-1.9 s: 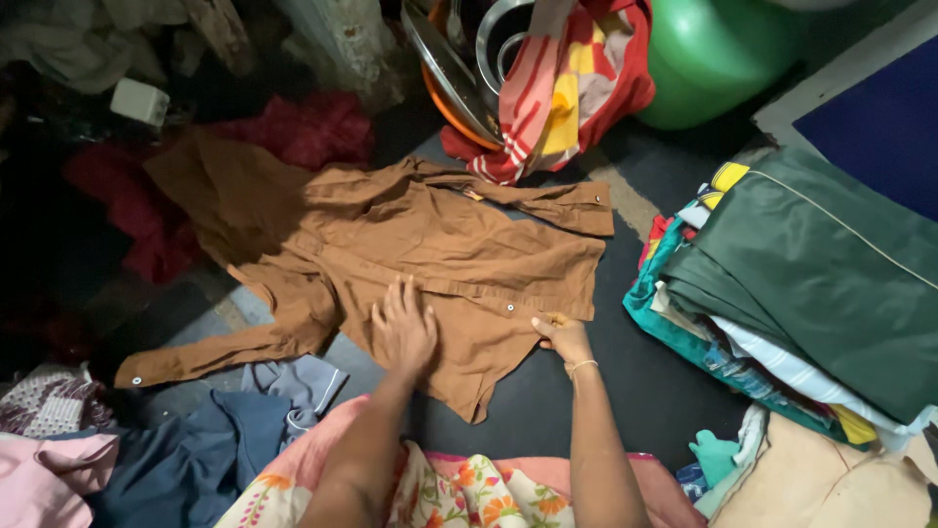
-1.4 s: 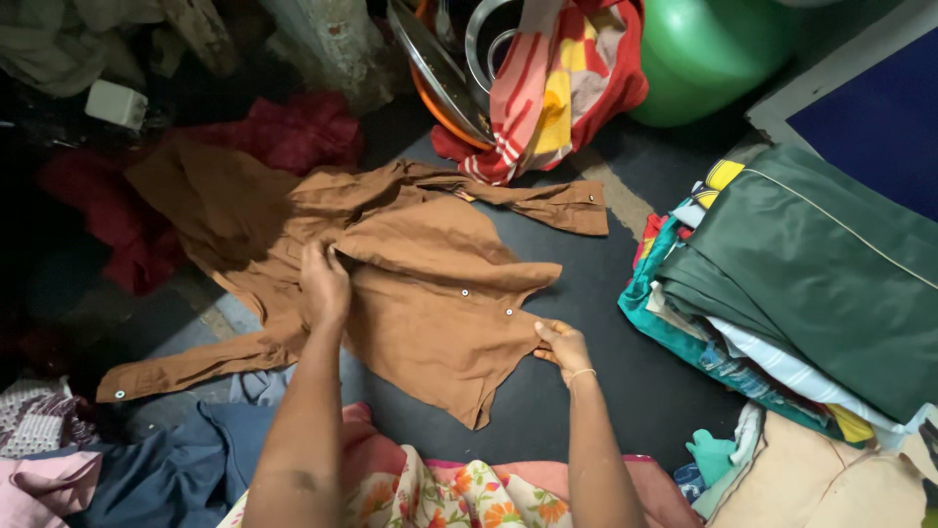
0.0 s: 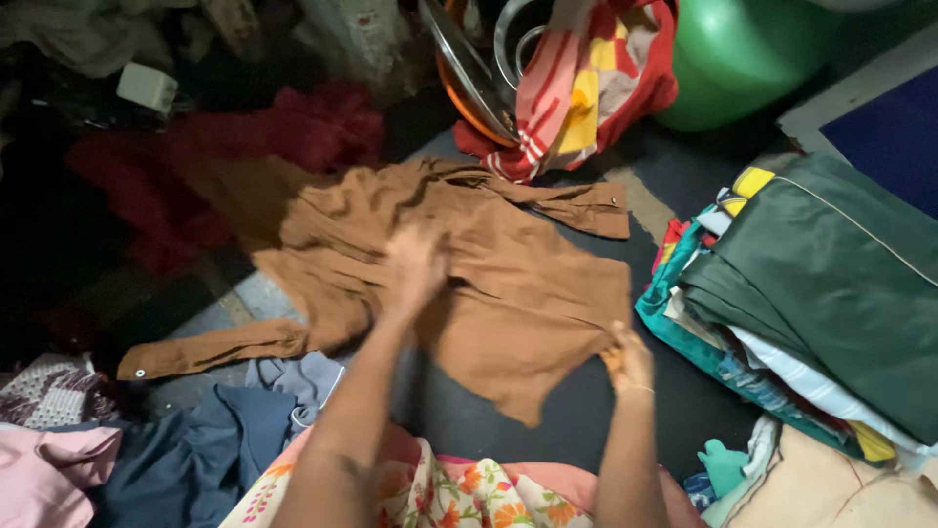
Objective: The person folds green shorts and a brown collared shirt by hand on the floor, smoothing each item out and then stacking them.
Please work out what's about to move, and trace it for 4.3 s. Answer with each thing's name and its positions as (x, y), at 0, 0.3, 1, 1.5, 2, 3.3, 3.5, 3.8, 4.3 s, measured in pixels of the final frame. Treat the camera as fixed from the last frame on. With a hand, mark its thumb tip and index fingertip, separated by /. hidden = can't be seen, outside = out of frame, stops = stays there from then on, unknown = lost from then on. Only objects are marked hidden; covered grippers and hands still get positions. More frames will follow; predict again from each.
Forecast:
brown collared shirt: (432, 267) (473, 279) (477, 284) (479, 284) (446, 267) (460, 282) stops
left hand: (441, 248)/(439, 227) (321, 230)/(302, 226) (317, 241)/(289, 257) (313, 248)/(291, 263) (242, 143)/(242, 154) (386, 273)/(373, 271) (398, 278)/(381, 272) (395, 281)/(386, 284) (400, 281)/(386, 286)
right hand: (617, 323)/(615, 318) (663, 340)/(660, 337) (664, 335)/(663, 331) (664, 335)/(664, 331) (653, 327)/(646, 322) (599, 312)/(632, 307) (459, 310)/(464, 293) (515, 225)/(524, 233) (440, 243)/(431, 240)

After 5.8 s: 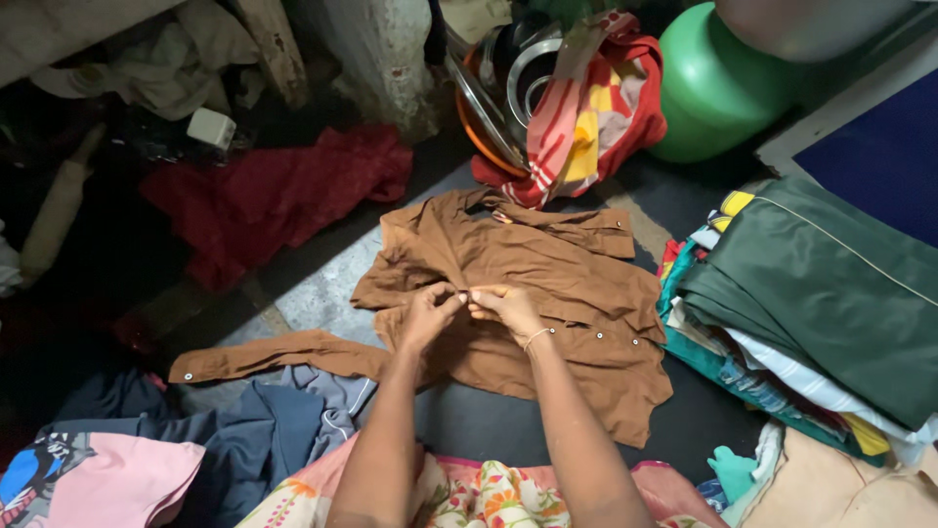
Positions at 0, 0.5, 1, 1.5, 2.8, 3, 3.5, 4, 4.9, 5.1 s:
brown collared shirt: (506, 293) (507, 291) (512, 289) (495, 298) (450, 288) (448, 287) (446, 288) (450, 290) (456, 285) (456, 286)
left hand: (461, 295)/(460, 299) (465, 294)/(465, 306) (462, 290)/(460, 300) (382, 246)/(392, 249) (546, 336)/(540, 328) (537, 341)/(530, 336) (520, 344)/(519, 325) (534, 350)/(523, 334) (546, 328)/(542, 332) (547, 327)/(544, 328)
right hand: (478, 295)/(471, 293) (476, 301)/(476, 296) (478, 294)/(476, 292) (532, 301)/(534, 298) (552, 334)/(550, 321) (548, 330)/(551, 322) (544, 326)/(546, 324) (543, 318)/(548, 316) (566, 323)/(574, 318) (559, 320)/(569, 319)

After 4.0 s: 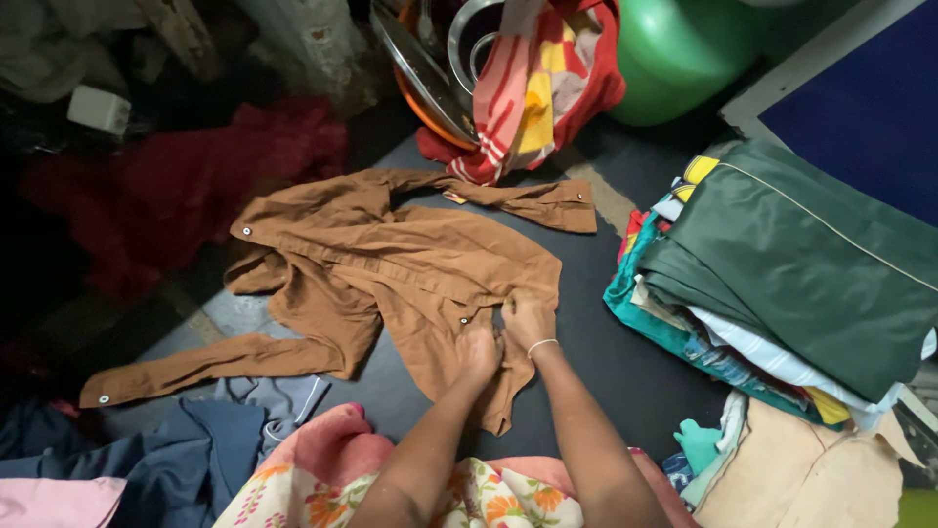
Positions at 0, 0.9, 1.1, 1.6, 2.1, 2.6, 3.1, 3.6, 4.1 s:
left hand: (499, 334)/(486, 318) (510, 312)/(506, 316) (510, 311)/(508, 313) (512, 307)/(513, 308) (515, 311)/(514, 311) (513, 315)/(516, 313) (508, 305)/(512, 314) (507, 305)/(512, 316) (473, 289)/(465, 300)
right hand: (506, 301)/(511, 299) (528, 306)/(536, 300) (521, 305)/(532, 303) (529, 308)/(523, 306) (527, 309)/(529, 305) (527, 315)/(522, 313) (517, 316)/(519, 310) (539, 305)/(525, 303) (500, 328)/(508, 336)

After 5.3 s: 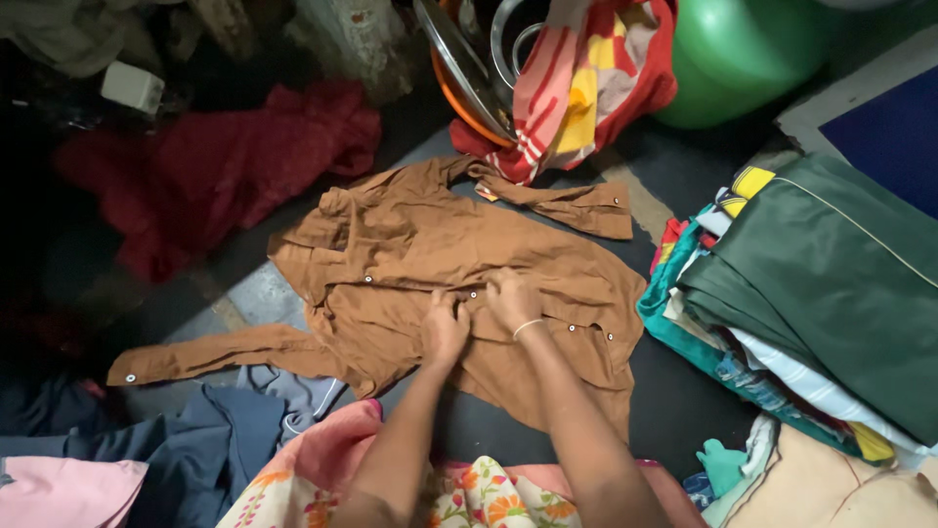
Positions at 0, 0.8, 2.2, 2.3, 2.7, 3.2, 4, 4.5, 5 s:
brown collared shirt: (457, 286) (460, 284) (460, 285) (460, 285) (462, 288) (481, 305) stops
left hand: (462, 304)/(462, 296) (476, 301)/(470, 300) (473, 301)/(463, 308) (473, 301)/(463, 308) (481, 309)/(471, 316) (337, 226)/(335, 221) (341, 233)/(335, 232) (315, 219)/(300, 204) (338, 277)/(330, 267)
right hand: (490, 286)/(486, 280) (486, 297)/(492, 294) (488, 305)/(483, 300) (486, 303)/(482, 299) (504, 339)/(517, 310) (531, 300)/(538, 289) (508, 318)/(525, 292) stops

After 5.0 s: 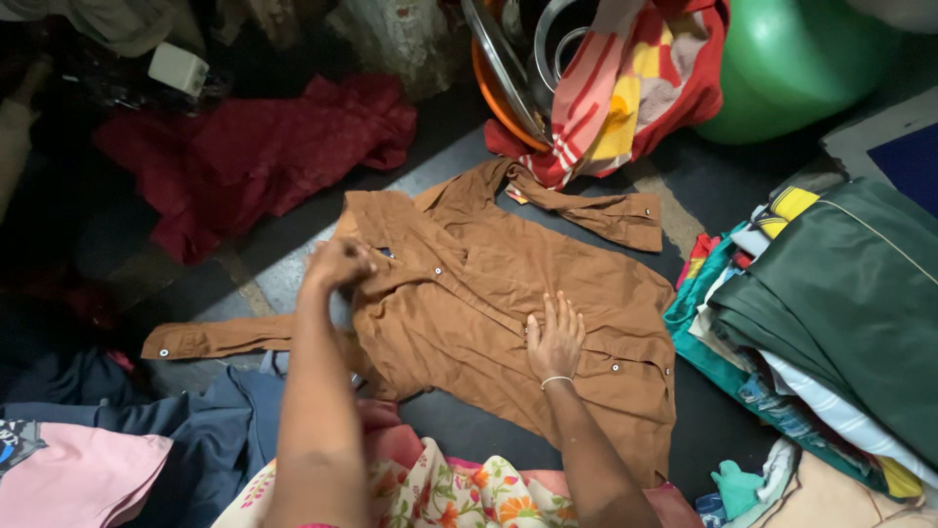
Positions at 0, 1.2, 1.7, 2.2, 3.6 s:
brown collared shirt: (506, 308) (492, 305) (489, 308) (482, 310) (498, 242)
left hand: (364, 265)/(356, 254) (284, 258)/(283, 257) (430, 184)/(429, 164) (382, 203)/(371, 200) (433, 259)/(402, 230)
right hand: (530, 318)/(549, 295) (517, 320)/(531, 303) (622, 269)/(622, 250) (602, 349)/(611, 319) (557, 299)/(568, 304)

